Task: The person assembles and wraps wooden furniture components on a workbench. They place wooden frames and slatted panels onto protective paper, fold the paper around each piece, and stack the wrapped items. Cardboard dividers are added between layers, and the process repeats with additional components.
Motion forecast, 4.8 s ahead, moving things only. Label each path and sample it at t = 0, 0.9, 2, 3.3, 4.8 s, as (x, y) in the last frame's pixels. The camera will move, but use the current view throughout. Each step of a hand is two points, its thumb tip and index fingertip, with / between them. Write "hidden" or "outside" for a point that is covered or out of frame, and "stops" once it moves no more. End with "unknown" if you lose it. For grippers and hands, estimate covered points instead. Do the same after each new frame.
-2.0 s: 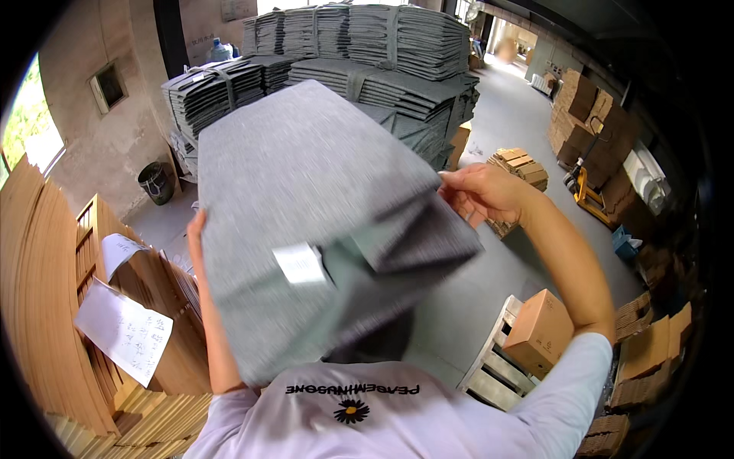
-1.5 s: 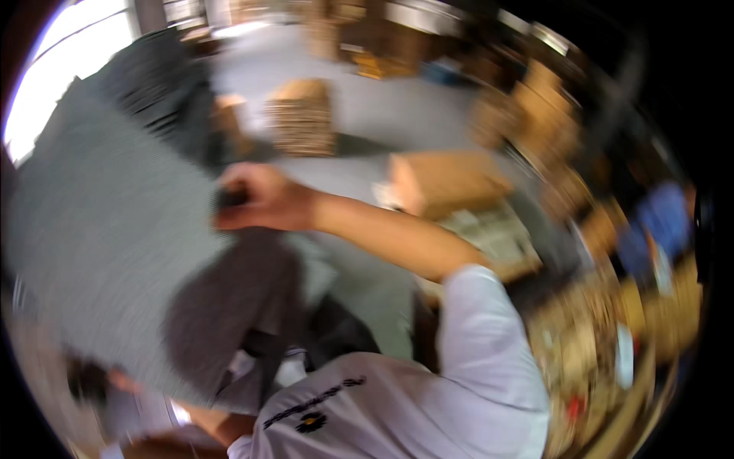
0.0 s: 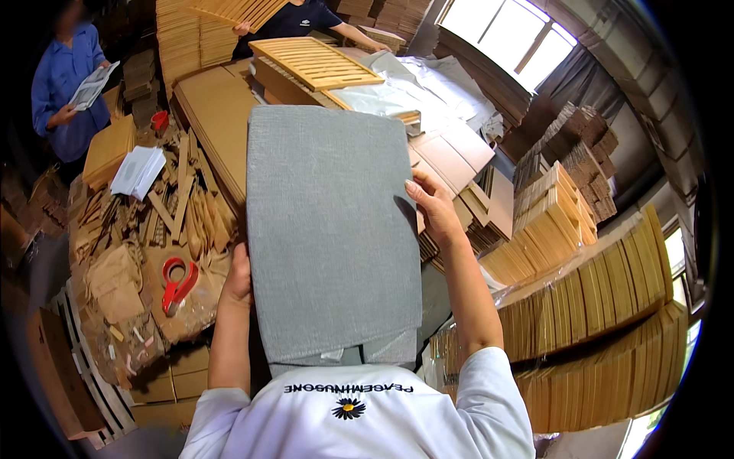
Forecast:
folded grey fabric box: (333, 229) (337, 215) (311, 236) (308, 72) (243, 128)
pale grey protective paper sheet: (407, 86) (407, 86) (407, 86) (407, 86) (349, 57)
left hand: (261, 250)/(276, 242) (236, 243)/(247, 244) (256, 263)/(253, 268) (294, 191)/(251, 202) (322, 186)/(269, 191)
right hand: (403, 191)/(400, 179) (382, 153)/(374, 141) (371, 242)/(370, 240) (402, 159)/(385, 144) (360, 96)/(353, 96)

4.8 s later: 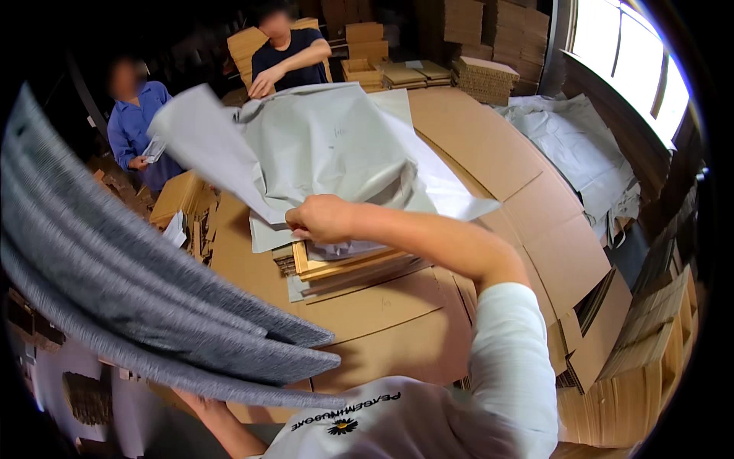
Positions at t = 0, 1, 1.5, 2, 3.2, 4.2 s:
folded grey fabric box: (138, 293) (321, 130) (323, 137) (319, 139) (320, 141) (326, 136)
pale grey protective paper sheet: (321, 147) (273, 196) stops
left hand: (157, 366)/(155, 342) (286, 138)/(281, 153) (286, 147)/(281, 160) (276, 138)/(261, 159) (264, 172)/(249, 188) (275, 168)/(263, 189)
right hand: (293, 232)/(295, 227) (372, 119)/(377, 120) (374, 124)/(377, 127) (379, 113)/(390, 110) (372, 139)/(380, 146) (385, 131)/(392, 146)

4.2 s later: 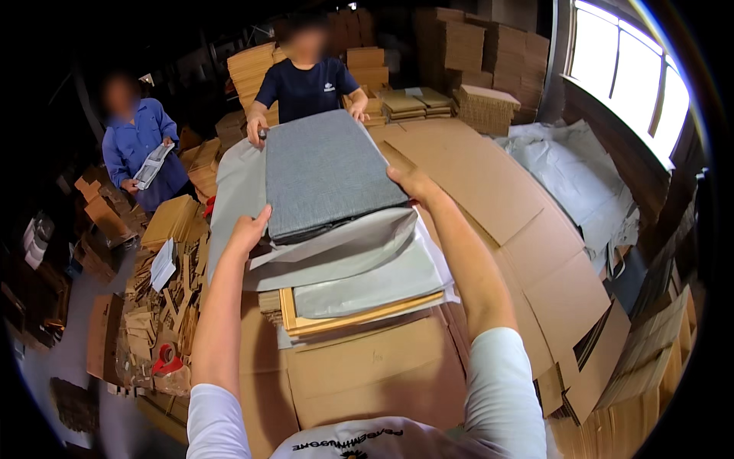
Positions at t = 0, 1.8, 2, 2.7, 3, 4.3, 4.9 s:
folded grey fabric box: (325, 172) (476, 130) (583, 231) (423, 125) (327, 151) (319, 190) hidden
pale grey protective paper sheet: (255, 207) (255, 207) (287, 247) (259, 253) (259, 253) (273, 261) (336, 211)
left hand: (268, 207)/(256, 225) (351, 304)/(335, 245) (243, 346)/(265, 352) (240, 349)/(266, 341) (278, 199)/(281, 191) (208, 332)/(232, 318) (347, 274)/(359, 239)
right hand: (387, 172)/(393, 187) (476, 198)/(452, 197) (534, 263)/(502, 263) (508, 184)/(475, 182) (406, 161)/(412, 175) (376, 226)/(382, 192) (415, 235)/(421, 200)

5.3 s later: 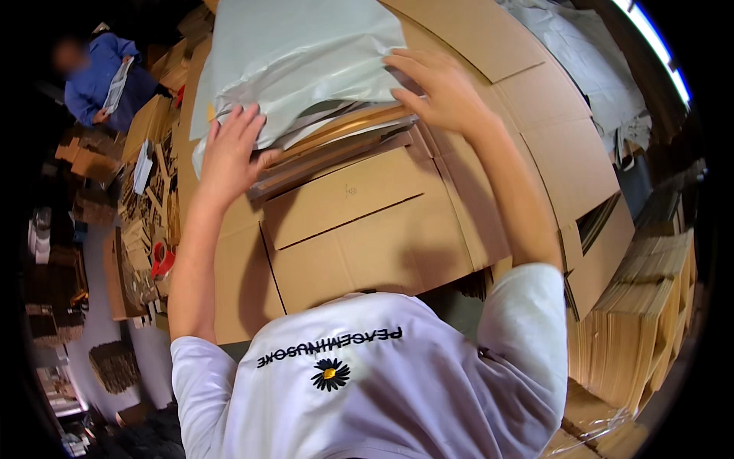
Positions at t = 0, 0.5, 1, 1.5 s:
pale grey protective paper sheet: (310, 57) (292, 54) stops
cardboard divider strip: (344, 197) (337, 203) (337, 147) (313, 181)
left hand: (275, 149)/(265, 109) (302, 239)/(277, 219) (285, 181)/(249, 169) (274, 198)/(234, 183)
right hand: (399, 97)/(391, 70) (401, 203)/(411, 164) (405, 134)/(422, 106) (340, 249)/(343, 248)

